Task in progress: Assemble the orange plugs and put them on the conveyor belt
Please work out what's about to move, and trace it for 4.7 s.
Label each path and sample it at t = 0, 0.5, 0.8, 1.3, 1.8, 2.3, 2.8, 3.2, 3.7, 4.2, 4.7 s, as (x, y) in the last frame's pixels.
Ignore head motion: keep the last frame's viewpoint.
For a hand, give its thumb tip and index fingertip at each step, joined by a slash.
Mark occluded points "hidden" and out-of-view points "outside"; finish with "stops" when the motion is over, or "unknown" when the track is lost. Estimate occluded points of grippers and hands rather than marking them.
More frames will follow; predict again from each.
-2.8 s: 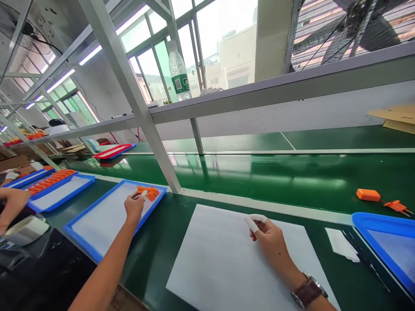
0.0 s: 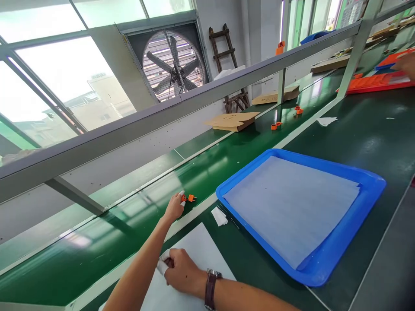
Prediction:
orange plug: (187, 199) (145, 274) outside outside outside outside outside (123, 310) (120, 304) outside outside
left hand: (186, 203)/(186, 193) (159, 271)/(154, 248) (153, 304)/(144, 291) (140, 302)/(144, 291) (142, 303)/(143, 293) (146, 310)/(145, 287) (150, 310)/(148, 295) (151, 310)/(150, 300) (150, 301)/(147, 288) (122, 301)/(128, 289) unknown
right hand: (160, 266)/(160, 271) (164, 248)/(162, 263) (149, 275)/(153, 290) (155, 298)/(148, 282) (153, 305)/(149, 296) (152, 293)/(150, 286) (153, 300)/(147, 297) (153, 300)/(149, 300) (155, 263)/(156, 277) (152, 278)/(154, 290) (154, 287)/(158, 296)

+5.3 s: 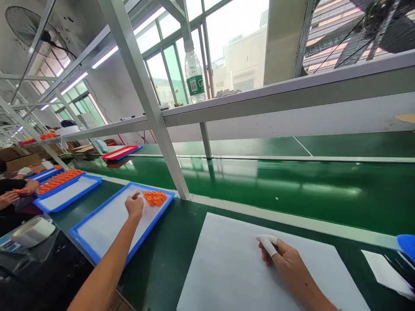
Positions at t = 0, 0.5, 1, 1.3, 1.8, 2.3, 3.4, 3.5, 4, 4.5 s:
right hand: (263, 241)/(259, 246) (276, 229)/(269, 236) (273, 226)/(270, 238) (264, 229)/(263, 237) (266, 219)/(259, 226) (263, 223)/(256, 223) (264, 222)/(256, 222) (265, 222)/(257, 222) (267, 224)/(262, 228) (273, 231)/(267, 235)

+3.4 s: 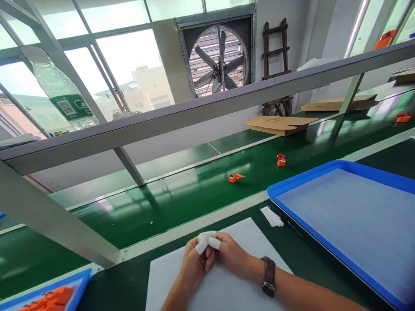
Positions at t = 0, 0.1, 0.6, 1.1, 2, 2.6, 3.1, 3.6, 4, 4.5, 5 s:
orange plug: (234, 178) (234, 178) (234, 178) (234, 178) (229, 222) (199, 278) (191, 283) (192, 282) (198, 277) (201, 275) (202, 268)
left hand: (207, 236)/(208, 255) (207, 236)/(207, 254) (205, 233)/(209, 248) (212, 205)/(207, 200) (223, 234)/(220, 217) (194, 278)/(196, 254) (195, 280)/(197, 262) (199, 278)/(199, 266) (202, 285)/(204, 264) (203, 282)/(208, 266) (206, 278)/(202, 260)
right hand: (205, 241)/(200, 245) (206, 240)/(201, 244) (209, 240)/(207, 248) (215, 243)/(213, 251) (217, 241)/(212, 242) (211, 286)/(204, 262) (212, 274)/(202, 268) (208, 279)/(203, 268) (211, 273)/(207, 267) (211, 275)/(209, 273) (214, 242)/(212, 260)

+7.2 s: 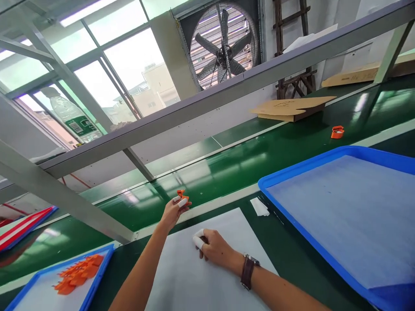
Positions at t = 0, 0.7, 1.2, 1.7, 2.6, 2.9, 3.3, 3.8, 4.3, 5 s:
orange plug: (183, 199) (165, 252) (160, 257) (165, 254) (168, 255) (168, 255) (162, 245) (166, 248) (165, 248) (171, 248)
left hand: (188, 201)/(186, 199) (180, 258)/(185, 246) (182, 259)/(185, 246) (185, 263)/(186, 245) (187, 262)/(188, 252) (187, 262)/(191, 253) (185, 253)/(187, 243) (188, 257)/(184, 242) (186, 256)/(182, 244) (189, 260)/(182, 251)
right hand: (196, 240)/(197, 247) (190, 245)/(190, 241) (189, 253)/(191, 243) (194, 248)/(192, 238) (193, 254)/(189, 253) (192, 256)/(190, 255) (194, 233)/(192, 244) (189, 252)/(188, 245) (194, 242)/(193, 246) (196, 251)/(189, 249)

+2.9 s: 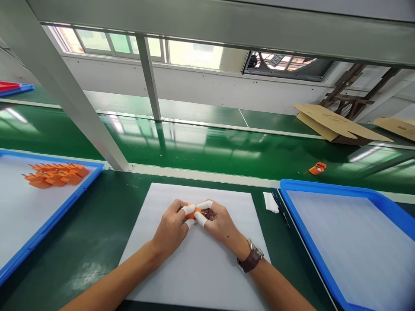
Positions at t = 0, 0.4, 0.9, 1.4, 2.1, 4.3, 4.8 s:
orange plug: (193, 213) (193, 202) (197, 206) (196, 205) (200, 211) hidden hidden
left hand: (188, 216)/(196, 211) (193, 210)/(195, 200) (195, 214)/(192, 199) (193, 213)/(190, 200) (194, 216)/(191, 207) outside outside
right hand: (198, 214)/(195, 212) (212, 197)/(201, 204) (200, 211)/(197, 203) (207, 205)/(203, 206) (205, 213)/(198, 208) unknown

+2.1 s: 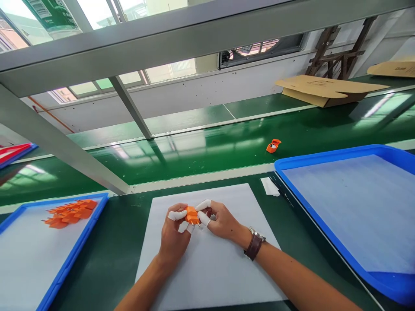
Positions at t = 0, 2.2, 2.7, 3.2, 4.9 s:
left hand: (194, 221)/(188, 213) outside outside outside unknown

